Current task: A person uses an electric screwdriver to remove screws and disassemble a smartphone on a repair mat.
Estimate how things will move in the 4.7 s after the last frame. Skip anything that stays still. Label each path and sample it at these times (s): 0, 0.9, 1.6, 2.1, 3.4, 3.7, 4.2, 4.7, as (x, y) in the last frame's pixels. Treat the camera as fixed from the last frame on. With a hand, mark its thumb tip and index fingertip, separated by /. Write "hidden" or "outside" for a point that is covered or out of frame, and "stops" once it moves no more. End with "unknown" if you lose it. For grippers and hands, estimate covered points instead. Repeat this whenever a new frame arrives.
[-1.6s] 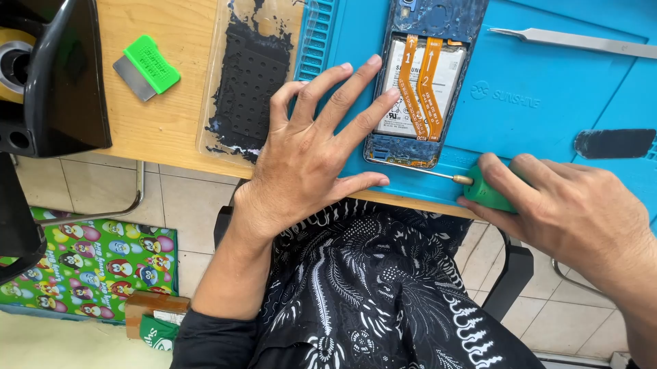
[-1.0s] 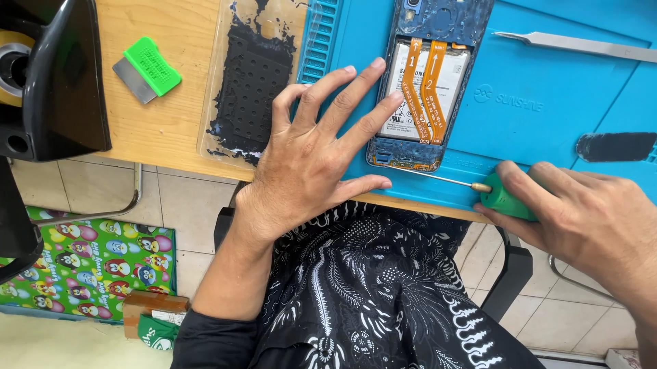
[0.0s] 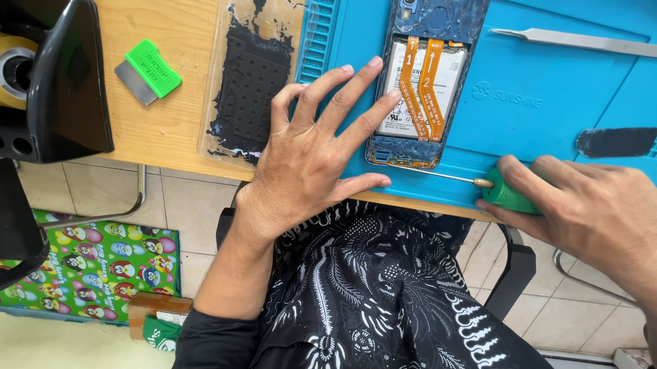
green electric screwdriver: (505, 193) (513, 192) (508, 193) (506, 192) (532, 186) (535, 189) (523, 234) (402, 363)
left hand: (385, 185)/(395, 93) (389, 182)/(398, 93) (389, 182)/(397, 92) (395, 180)/(397, 90) (400, 182)/(421, 144) (415, 184)/(420, 158) (484, 261)/(479, 247) outside
right hand: (479, 202)/(511, 170) (487, 202)/(521, 172) (481, 205)/(515, 168) (480, 209)/(516, 171) (502, 201)/(540, 159) (501, 205)/(541, 159) (485, 247)/(517, 205) (399, 301)/(429, 278)

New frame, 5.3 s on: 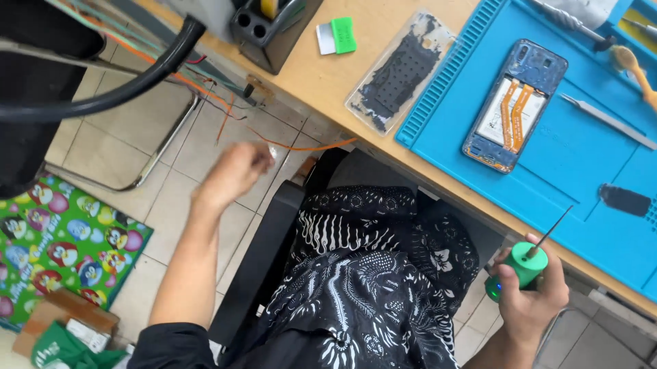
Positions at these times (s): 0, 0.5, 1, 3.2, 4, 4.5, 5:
green electric screwdriver: (521, 266) (558, 264) (487, 196) (572, 117) (573, 129) (571, 134) (573, 141)
silver tweezers: (612, 122) (612, 122) (611, 123) hidden outside outside outside
left hand: (263, 163)/(269, 169) (458, 166)/(453, 168) (503, 221)/(505, 163) (574, 151)/(605, 82) (574, 158)/(610, 98) (570, 162)/(609, 102) (570, 168)/(614, 109)
right hand: (505, 259)/(527, 239) (564, 270)/(545, 233) (627, 130)/(643, 103) unknown

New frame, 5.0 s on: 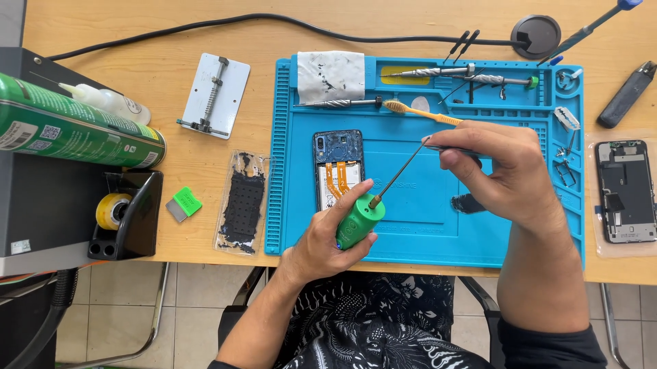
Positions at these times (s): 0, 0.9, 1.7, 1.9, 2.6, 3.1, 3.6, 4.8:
green electric screwdriver: (360, 219) (409, 267) (414, 271) (394, 264) (419, 280) (354, 268) (331, 260) (347, 304)
silver tweezers: (464, 152) (517, 192) hidden hidden hidden hidden (406, 148) (417, 157)
left hand: (375, 236)/(370, 186) (416, 290)/(414, 233) (424, 301)/(421, 233) (405, 293)/(412, 231) (424, 312)/(433, 246) (364, 290)/(358, 234) (350, 275)/(334, 221) (378, 334)/(372, 278)
right hand: (441, 154)/(428, 146) (493, 186)/(484, 193) (494, 166)/(479, 170) (475, 186)/(456, 180) (513, 193)/(497, 189) (403, 146)/(400, 142) (389, 145)/(386, 141) (387, 327)/(366, 283)

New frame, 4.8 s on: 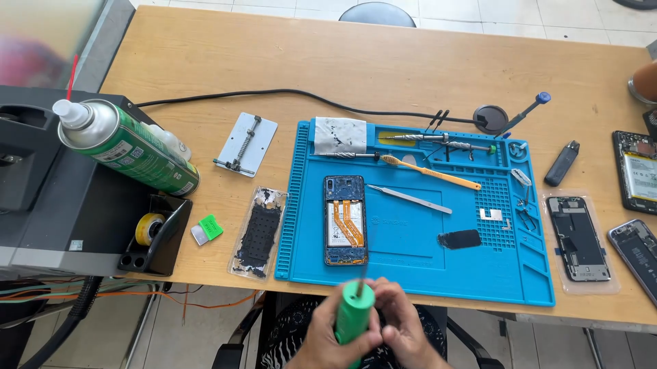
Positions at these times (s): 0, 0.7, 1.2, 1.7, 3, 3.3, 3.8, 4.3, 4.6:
green electric screwdriver: (354, 311) (324, 342) (382, 326) (428, 317) (427, 272) (428, 277) (430, 276) (421, 273) (417, 274)
left hand: (382, 334)/(377, 287) (229, 296)/(191, 258) (230, 346)/(238, 348) (253, 291)/(256, 286) (346, 268)/(338, 222) stops
right hand: (390, 330)/(369, 298) outside/(330, 330) (370, 357)/(366, 314) (423, 328)/(416, 296) (415, 289)/(423, 258) (419, 292)/(423, 263) (426, 294)/(422, 260) (415, 290)/(414, 259) (412, 293)/(408, 261)

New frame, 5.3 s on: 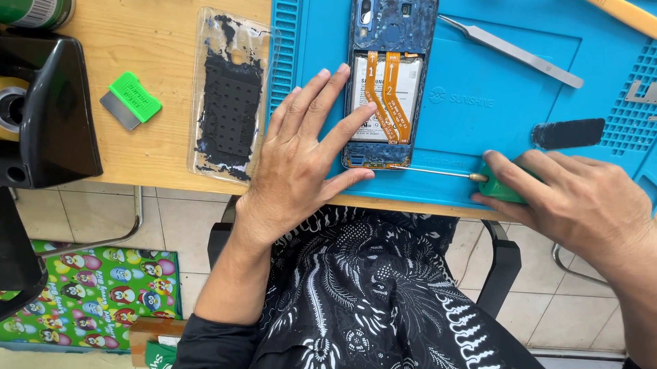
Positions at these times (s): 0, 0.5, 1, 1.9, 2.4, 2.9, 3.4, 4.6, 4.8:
green electric screwdriver: (499, 183) (498, 183) (487, 185) (480, 187) (471, 185) (475, 186) (480, 186) (475, 183) (470, 184)
right hand: (478, 204)/(496, 160) (476, 201)/(496, 155) (466, 206)/(481, 158) (461, 208)/(472, 160) (451, 203)/(466, 158) (455, 205)/(468, 157) (458, 205)/(473, 158) (454, 202)/(471, 155) (447, 200)/(465, 154)

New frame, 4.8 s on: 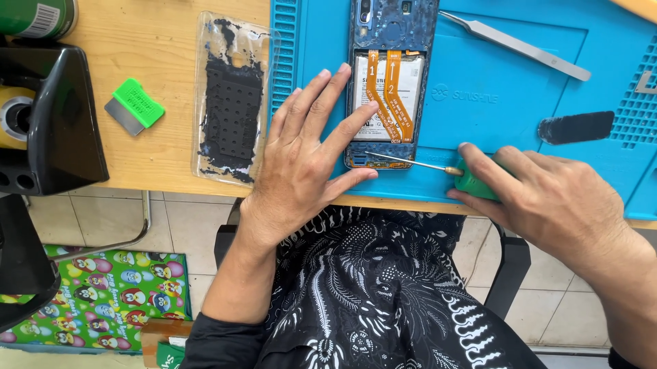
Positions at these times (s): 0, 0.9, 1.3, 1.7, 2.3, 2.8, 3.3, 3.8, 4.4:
green electric screwdriver: (474, 181) (460, 178) (463, 180) (465, 179) (459, 178) (459, 180) (459, 181) (454, 183) (473, 199)
left hand: (379, 173)/(373, 102) (377, 175)/(374, 103) (378, 176)/(372, 104) (377, 175)/(372, 104) (378, 175)/(374, 104) (378, 175)/(373, 104) (377, 177)/(374, 104) (378, 175)/(372, 105) (385, 188)/(378, 162)
right hand: (452, 199)/(468, 151) (441, 197)/(455, 149) (444, 200)/(456, 150) (443, 198)/(459, 149) (439, 198)/(451, 150) (438, 199)/(452, 151) (437, 200)/(450, 152) (436, 202)/(447, 154) (446, 225)/(455, 164)

